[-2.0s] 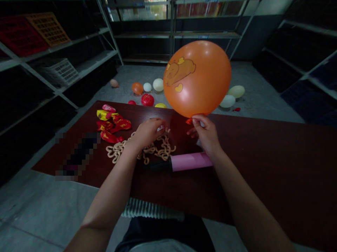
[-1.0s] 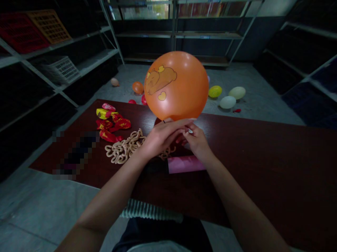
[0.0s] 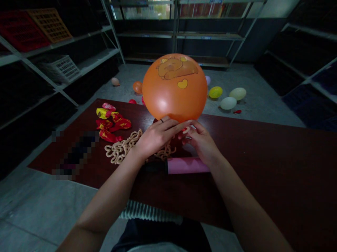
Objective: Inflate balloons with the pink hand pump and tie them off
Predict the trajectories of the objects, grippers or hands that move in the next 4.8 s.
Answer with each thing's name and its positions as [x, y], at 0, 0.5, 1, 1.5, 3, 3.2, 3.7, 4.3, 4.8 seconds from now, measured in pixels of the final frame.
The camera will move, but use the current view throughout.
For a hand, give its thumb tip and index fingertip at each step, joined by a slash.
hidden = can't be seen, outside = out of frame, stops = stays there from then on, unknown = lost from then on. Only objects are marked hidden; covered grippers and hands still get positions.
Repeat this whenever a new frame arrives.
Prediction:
orange balloon with bear print: [175, 88] [174, 89] [173, 85] [181, 92] [216, 69] [226, 60] [170, 75] [192, 94] [199, 94]
beige plastic S-hook: [188, 130] [192, 125] [188, 127] [186, 115] [180, 87] [176, 91] [216, 88] [209, 90] [192, 86]
left hand: [177, 133]/[191, 123] [178, 134]/[192, 126] [179, 133]/[186, 127] [178, 125]/[184, 119] [181, 71]/[184, 78] [175, 69]/[179, 75] [211, 109]/[220, 112] [206, 97]/[208, 88] [189, 74]/[186, 85]
right hand: [184, 127]/[184, 126] [183, 128]/[181, 126] [181, 129]/[178, 129] [189, 121]/[180, 111] [175, 101]/[173, 103] [178, 99]/[177, 106] [222, 73]/[220, 84] [216, 77]/[218, 95] [204, 88]/[199, 83]

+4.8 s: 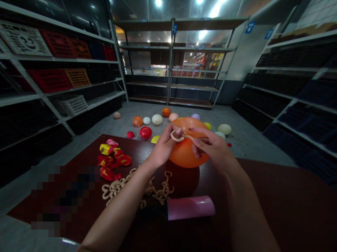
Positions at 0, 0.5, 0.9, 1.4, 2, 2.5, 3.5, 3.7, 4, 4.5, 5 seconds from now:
orange balloon with bear print: [189, 143] [191, 143] [190, 145] [187, 144] [188, 149] [183, 146] [187, 143] [188, 134] [186, 120] [180, 123] [181, 118]
beige plastic S-hook: [184, 137] [183, 140] [184, 138] [184, 138] [186, 135] [182, 134] [191, 133] [192, 133] [192, 133] [189, 133] [186, 134]
left hand: [181, 131]/[180, 135] [185, 132]/[180, 136] [190, 137]/[187, 140] [187, 135]/[191, 134] [188, 134]/[190, 133] [184, 130]/[177, 122] [190, 138]/[195, 124] [191, 138]/[191, 131] [190, 137]/[189, 133] [185, 135]/[185, 135] [184, 134]/[185, 136]
right hand: [192, 140]/[189, 133] [188, 142]/[188, 147] [193, 138]/[188, 138] [182, 141]/[179, 140] [178, 144]/[175, 135] [179, 140]/[177, 141] [191, 134]/[189, 137] [192, 134]/[189, 136] [194, 135]/[191, 134] [188, 138]/[185, 137] [190, 140]/[184, 135]

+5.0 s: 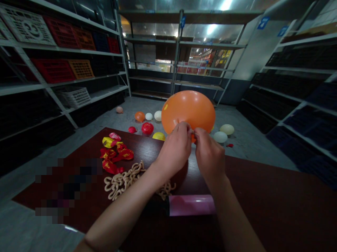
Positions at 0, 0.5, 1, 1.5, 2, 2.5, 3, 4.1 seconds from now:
orange balloon with bear print: [189, 114] [198, 123] [198, 126] [199, 122] [197, 119] [189, 120] [197, 136] [193, 122]
beige plastic S-hook: [194, 130] [191, 130] [196, 131] [200, 130] [200, 133] [198, 133] [194, 132] [205, 131]
left hand: [191, 131]/[191, 133] [189, 130]/[190, 134] [198, 134]/[195, 121] [197, 135]/[197, 126] [196, 134]/[195, 131] [194, 133]/[193, 131] [194, 131]/[191, 135] [201, 136]/[200, 134]
right hand: [197, 137]/[190, 132] [197, 138]/[191, 131] [203, 133]/[200, 129] [201, 130]/[199, 132] [203, 135]/[198, 131] [202, 137]/[195, 132] [197, 136]/[192, 131] [200, 134]/[197, 136]

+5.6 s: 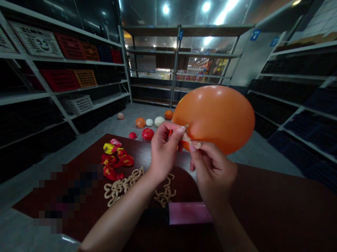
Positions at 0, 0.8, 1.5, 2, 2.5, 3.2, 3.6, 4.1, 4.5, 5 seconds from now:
orange balloon with bear print: [213, 120] [215, 118] [209, 116] [205, 117] [199, 118] [196, 82] [168, 155] stops
beige plastic S-hook: [189, 139] [195, 138] [183, 138] [179, 137] [174, 136] [184, 108] hidden hidden hidden hidden
pink hand pump: [185, 213] [185, 213] [185, 213] [185, 213] [185, 213] [185, 213] [185, 213] [185, 213] [180, 204] [190, 189]
red balloon with gold print: [112, 174] [112, 174] [112, 174] [112, 174] [112, 174] [112, 174] [112, 174] [112, 174] [119, 177] [143, 166]
left hand: [183, 126]/[180, 133] [194, 132]/[199, 138] [176, 119]/[181, 126] [170, 119]/[176, 130] [165, 117]/[169, 128] [192, 118]/[190, 107] [171, 136]/[169, 124] [116, 177]/[118, 169] [113, 178]/[120, 171] [144, 167]/[144, 164]
right hand: [191, 148]/[189, 147] [190, 145]/[189, 144] [188, 149]/[183, 149] [187, 150]/[184, 154] [183, 148]/[181, 153] [243, 134]/[232, 138] [222, 142]/[214, 148] [176, 203]/[175, 188] [178, 216]/[180, 196] [190, 171]/[179, 177]

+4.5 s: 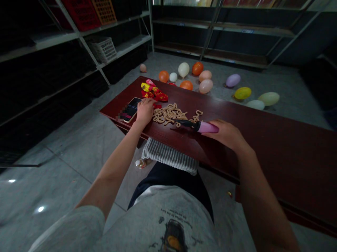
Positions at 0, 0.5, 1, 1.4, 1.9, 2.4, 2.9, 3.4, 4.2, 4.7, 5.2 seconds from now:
pink hand pump: [206, 127] [218, 117] [226, 117] [221, 119] [223, 119] [224, 119] [219, 120] [224, 119] [226, 122] [222, 125] [219, 129]
red balloon with gold print: [157, 106] [180, 96] [210, 108] [206, 107] [208, 110] [208, 110] [209, 111] [213, 110] [196, 94] [190, 91] [186, 92]
left hand: [153, 107]/[157, 103] [180, 97]/[180, 95] [210, 109]/[214, 108] [210, 110]/[214, 103] [207, 110]/[211, 105] [205, 107]/[207, 107] [208, 109]/[210, 107] [209, 108]/[210, 108] [199, 94]/[199, 94] [195, 92]/[196, 91] [190, 91]/[191, 91]
right hand: [203, 133]/[205, 125] [222, 104]/[208, 110] [234, 104]/[217, 109] [227, 106]/[215, 108] [231, 107]/[217, 111] [233, 107]/[219, 110] [226, 108]/[215, 110] [233, 107]/[221, 107] [229, 109]/[214, 113] [221, 113]/[211, 119] [214, 117]/[208, 124]

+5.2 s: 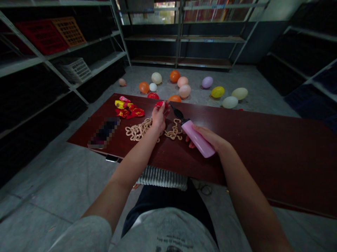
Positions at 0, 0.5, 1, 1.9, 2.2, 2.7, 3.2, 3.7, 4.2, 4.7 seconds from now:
pink hand pump: [197, 137] [199, 139] [198, 140] [196, 139] [185, 134] [185, 129] [183, 130] [183, 130] [181, 116] [191, 114]
red balloon with gold print: [160, 105] [163, 103] [167, 105] [166, 104] [152, 106] [150, 106] [149, 107] [137, 99] [94, 74] [143, 71]
left hand: [164, 103]/[165, 103] [166, 101]/[167, 102] [171, 102]/[171, 105] [174, 100]/[183, 103] [160, 96]/[168, 101] [157, 94]/[163, 102] [153, 96]/[158, 107] [144, 88]/[147, 102] [114, 65]/[124, 85] [163, 71]/[168, 88]
right hand: [190, 126]/[187, 133] [192, 129]/[191, 134] [191, 128]/[189, 135] [191, 126]/[186, 136] [187, 138]/[180, 132] [191, 132]/[181, 128] [188, 132]/[180, 129] [182, 139]/[179, 125] [184, 127]/[184, 116] [189, 124]/[193, 116]

